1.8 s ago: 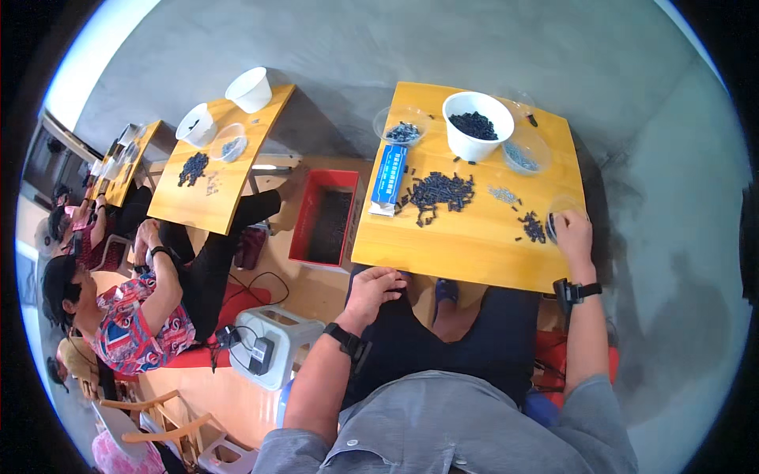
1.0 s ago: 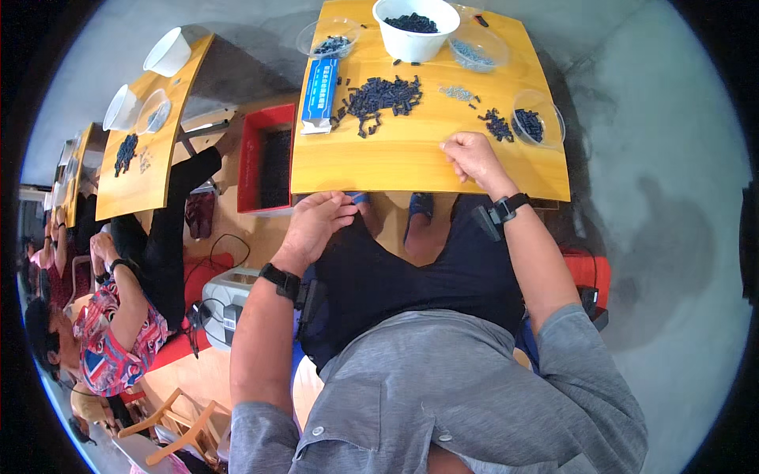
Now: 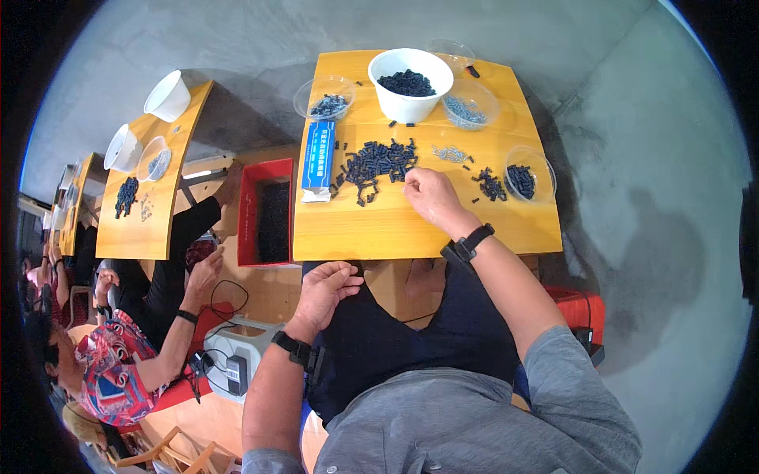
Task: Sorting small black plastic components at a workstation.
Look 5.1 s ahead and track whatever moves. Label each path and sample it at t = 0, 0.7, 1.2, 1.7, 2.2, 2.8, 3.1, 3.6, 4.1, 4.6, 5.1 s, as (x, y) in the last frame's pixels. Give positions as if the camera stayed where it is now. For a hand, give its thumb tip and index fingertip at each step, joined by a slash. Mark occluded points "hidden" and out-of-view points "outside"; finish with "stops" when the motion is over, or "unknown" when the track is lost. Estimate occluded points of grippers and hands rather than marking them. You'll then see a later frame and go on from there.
small black plastic piece: hidden hidden (392, 178) (396, 195) (376, 272) (370, 286) (376, 293) (373, 286) (369, 276) (367, 276) (365, 270)
left hand: (346, 269)/(352, 269) (349, 272)/(355, 270) (352, 271)/(358, 272) (353, 272)/(358, 270) (371, 286)/(374, 275) (368, 290)/(371, 290) (369, 295)/(374, 293) (369, 292)/(374, 286) (364, 280)/(371, 278) (364, 280)/(370, 277) (362, 275)/(369, 270)
right hand: (409, 186)/(411, 186) (394, 181)/(394, 180) (399, 180)/(400, 178) (404, 195)/(397, 192) (387, 265)/(381, 271) (389, 255)/(383, 254) (444, 158)/(441, 158) (438, 154)/(440, 158) (429, 171)/(427, 175) (410, 205)/(404, 203) (400, 221)/(394, 224)

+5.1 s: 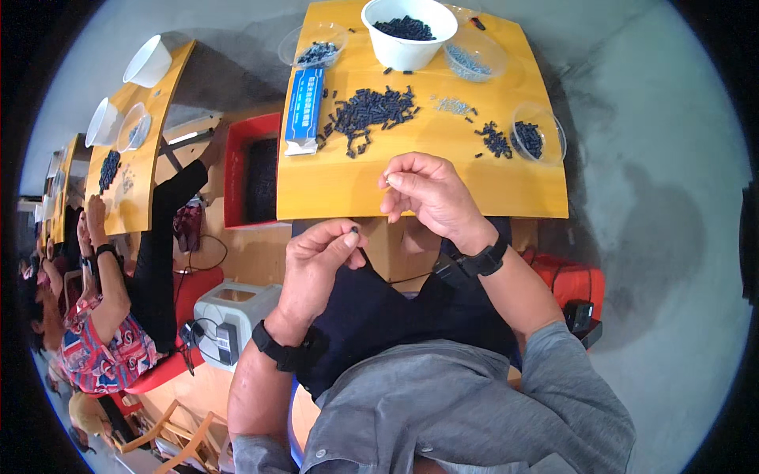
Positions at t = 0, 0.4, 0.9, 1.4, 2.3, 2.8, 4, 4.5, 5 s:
tiny silver metal insert: (388, 186) (361, 221) (352, 226) hidden hidden (360, 240) (343, 223) hidden hidden
small black plastic piece: hidden hidden hidden hidden hidden hidden (370, 173) (344, 218) (342, 218)
left hand: (351, 236)/(359, 229) (351, 236)/(357, 229) (349, 236)/(354, 227) (349, 235)/(355, 228) (350, 243)/(357, 235) (357, 245)/(362, 241) (339, 231)/(343, 225) stops
right hand: (395, 175)/(388, 177) (370, 213)/(364, 215) (360, 221)/(356, 224) (358, 223)/(356, 222) (361, 244)/(358, 241) (382, 151)/(382, 152) (380, 172)/(374, 171) (356, 214)/(346, 212) (353, 213)/(346, 212)

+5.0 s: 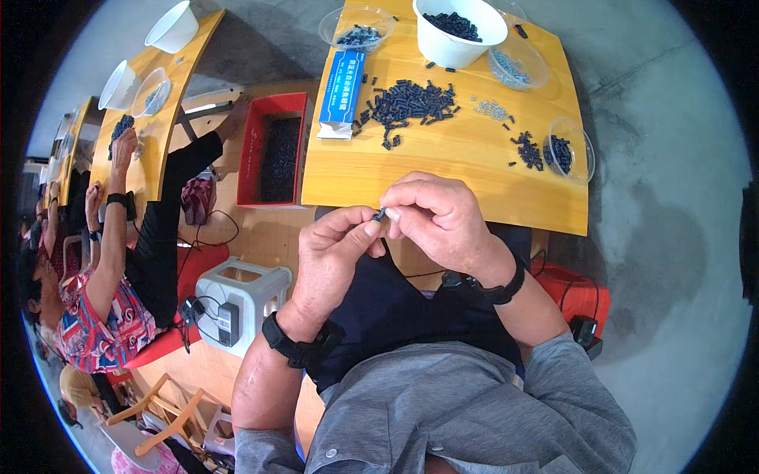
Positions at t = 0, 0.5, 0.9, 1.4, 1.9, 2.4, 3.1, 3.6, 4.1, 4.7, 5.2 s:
small black plastic piece: (376, 218) (378, 222) (383, 229) (393, 228) (404, 227) hidden hidden (435, 201) hidden hidden hidden
small black plastic piece: (382, 212) (381, 217) (384, 225) (394, 223) (405, 221) hidden hidden (436, 193) hidden hidden hidden
left hand: (372, 224)/(381, 218) (373, 227)/(383, 221) (377, 234)/(387, 227) (395, 251)/(405, 244) (401, 234)/(409, 228) (410, 229)/(417, 216) (425, 222)/(437, 205) (429, 211)/(440, 198) (437, 221)/(453, 210) (446, 211)/(447, 198) (399, 182)/(400, 180)
right hand: (394, 208)/(388, 207) (397, 218)/(386, 212) (401, 226)/(390, 217) (412, 247)/(405, 238) (441, 189)/(435, 213) (423, 205)/(427, 240) (435, 203)/(438, 212) (454, 157)/(442, 229) (438, 185)/(454, 236) (530, 154)/(535, 173) (541, 136)/(543, 139)

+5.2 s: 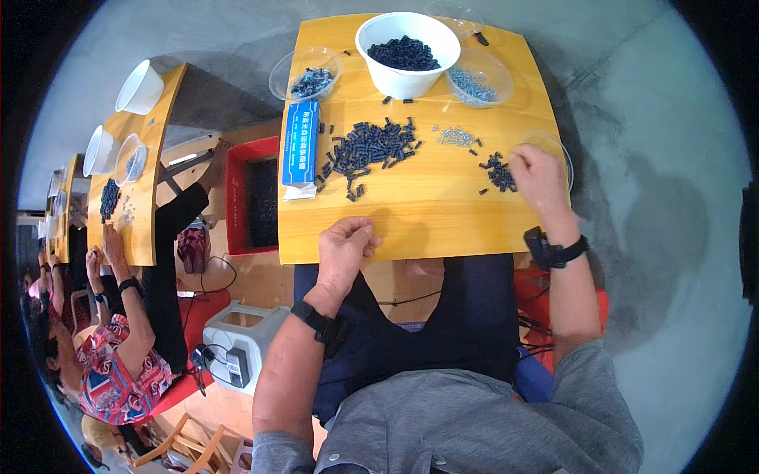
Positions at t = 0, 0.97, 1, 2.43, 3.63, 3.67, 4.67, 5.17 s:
small black plastic piece: hidden hidden hidden (382, 231) (373, 230) (373, 230) (390, 246) (390, 249)
tiny silver metal insert: hidden hidden hidden hidden (411, 189) (411, 190) (396, 244) (392, 251)
left hand: (369, 229)/(371, 225) (372, 224)/(374, 224) (372, 224)/(375, 224) (379, 234)/(382, 232) (372, 235)/(376, 231) (371, 236)/(376, 232) (388, 255)/(390, 243) (390, 256)/(392, 248)
right hand: (509, 158)/(512, 159) (360, 178)/(359, 174) (360, 176)/(359, 174) (438, 162)/(436, 162) (424, 183)/(415, 183) (423, 186)/(414, 185) (406, 241)/(396, 242) (406, 249)/(400, 247)

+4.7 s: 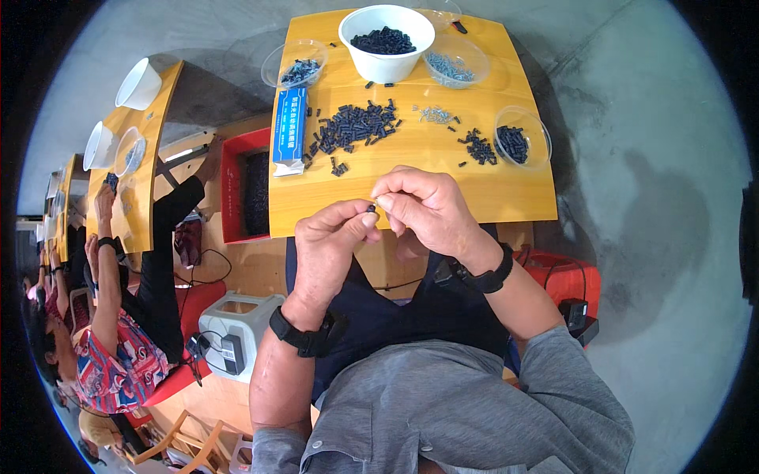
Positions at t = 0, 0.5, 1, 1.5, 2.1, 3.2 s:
tiny silver metal insert: (375, 201) (372, 208) hidden hidden (379, 216) (361, 204)
left hand: (370, 216)/(371, 206) (372, 217)/(374, 210) (370, 210)/(372, 202) (378, 224)/(383, 219) (378, 224)/(381, 220) (360, 211)/(363, 204)
right hand: (384, 198)/(375, 200) (384, 205)/(378, 204) (387, 203)/(382, 200) (394, 219)/(386, 221) (354, 154)/(356, 154) (382, 174)/(375, 174)

